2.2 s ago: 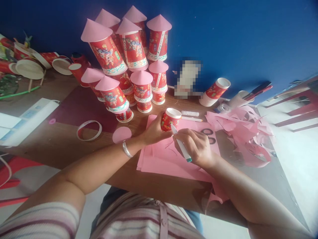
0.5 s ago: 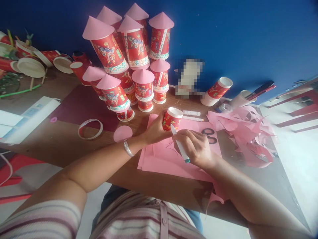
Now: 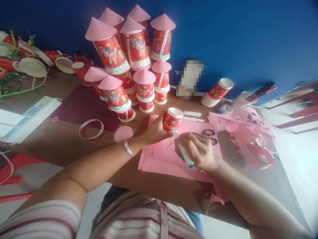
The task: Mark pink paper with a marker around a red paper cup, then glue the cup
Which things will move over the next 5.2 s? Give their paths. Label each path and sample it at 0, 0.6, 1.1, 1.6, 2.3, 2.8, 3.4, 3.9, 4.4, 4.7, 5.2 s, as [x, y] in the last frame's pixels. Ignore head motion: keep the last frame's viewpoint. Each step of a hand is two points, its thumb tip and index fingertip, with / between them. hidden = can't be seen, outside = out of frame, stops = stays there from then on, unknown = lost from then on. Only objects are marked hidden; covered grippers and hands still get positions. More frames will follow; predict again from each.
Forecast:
right hand: [180, 141]/[175, 144] [182, 138]/[174, 139] [182, 138]/[175, 139] [182, 139]/[175, 140] [181, 139]/[177, 141] [183, 138]/[177, 139] [179, 140]/[176, 142] [183, 137]/[176, 138] [183, 139]/[176, 139] stops

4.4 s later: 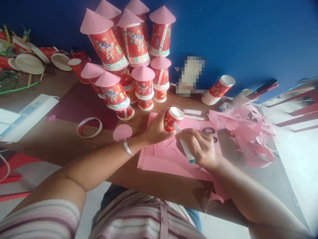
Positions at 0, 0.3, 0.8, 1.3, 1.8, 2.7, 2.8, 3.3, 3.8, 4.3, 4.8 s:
white pen-like craft tool with teal end: [184, 145] [183, 145] [182, 146] [182, 151] [181, 149] [184, 149] [184, 149] [187, 148] [188, 148] [184, 152] [193, 141]
left hand: [176, 130]/[173, 116] [176, 131]/[173, 116] [174, 131]/[173, 114] [176, 129]/[171, 113] [176, 129]/[170, 113] [177, 127]/[171, 115] [176, 127]/[171, 116] [174, 122]/[174, 114] [178, 126]/[174, 121] [182, 130]/[177, 123] [180, 130]/[175, 118]
right hand: [182, 137]/[176, 138] [182, 137]/[174, 138] [181, 138]/[175, 140] [178, 141]/[175, 146] [178, 140]/[175, 143] [181, 140]/[177, 142] [180, 140]/[176, 142] [180, 138]/[177, 142] [179, 141]/[177, 142] [174, 146]/[171, 147] [185, 132]/[182, 133]

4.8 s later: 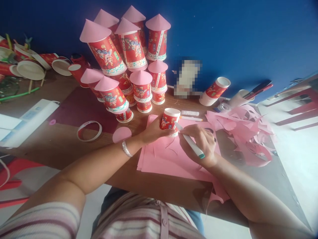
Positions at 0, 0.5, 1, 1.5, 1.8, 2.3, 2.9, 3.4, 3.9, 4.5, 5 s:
white pen-like craft tool with teal end: [191, 142] [189, 142] [187, 142] [187, 146] [190, 146] [187, 145] [188, 145] [194, 142] [198, 140] stops
left hand: [178, 131]/[174, 120] [181, 135]/[173, 120] [180, 133]/[173, 120] [178, 132]/[173, 119] [177, 131]/[174, 120] [179, 134]/[175, 119] [177, 134]/[175, 122] [174, 134]/[175, 128] [170, 132]/[176, 126] [166, 132]/[173, 126] [167, 131]/[173, 125]
right hand: [183, 133]/[180, 134] [182, 133]/[178, 134] [181, 135]/[176, 135] [180, 136]/[177, 139] [182, 134]/[178, 138] [181, 136]/[175, 135] [181, 135]/[174, 133] [186, 132]/[181, 133] [188, 128]/[185, 132] [189, 127]/[186, 131] [188, 129]/[186, 133]

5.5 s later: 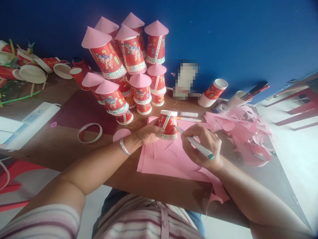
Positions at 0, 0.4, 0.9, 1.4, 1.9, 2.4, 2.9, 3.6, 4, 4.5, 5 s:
white pen-like craft tool with teal end: [197, 144] [182, 153] [179, 150] [179, 149] [182, 149] [185, 148] [187, 145] [186, 158] [184, 151] [195, 139] [194, 137]
left hand: [167, 131]/[174, 125] [173, 135]/[172, 126] [176, 136]/[172, 121] [175, 136]/[171, 124] [173, 132]/[172, 124] [169, 130]/[172, 123] [169, 129]/[172, 121] [169, 129]/[171, 123] [174, 133]/[172, 125] stops
right hand: [187, 133]/[186, 140] [177, 143]/[172, 146] [177, 142]/[171, 143] [178, 142]/[170, 143] [180, 141]/[173, 142] [181, 138]/[175, 140] [183, 136]/[178, 138] [176, 147]/[174, 152] [176, 143]/[173, 146] [186, 128]/[184, 131] [186, 128]/[183, 131]

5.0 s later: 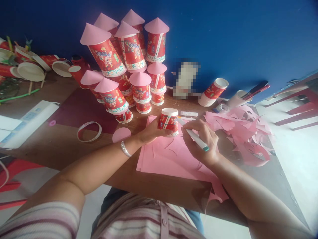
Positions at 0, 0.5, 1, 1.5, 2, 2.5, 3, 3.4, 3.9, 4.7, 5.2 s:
white pen-like craft tool with teal end: [194, 136] [191, 140] [188, 144] [192, 139] [190, 142] [193, 143] [193, 140] [192, 139] [187, 144] [191, 139] [187, 143]
right hand: [186, 127]/[183, 130] [184, 131]/[180, 135] [181, 134]/[176, 137] [186, 129]/[182, 134] [184, 133]/[180, 136] [186, 131]/[183, 136] [186, 129]/[182, 134] [185, 130]/[182, 133] [181, 135]/[176, 137] [184, 130]/[180, 133] [182, 135]/[175, 135]

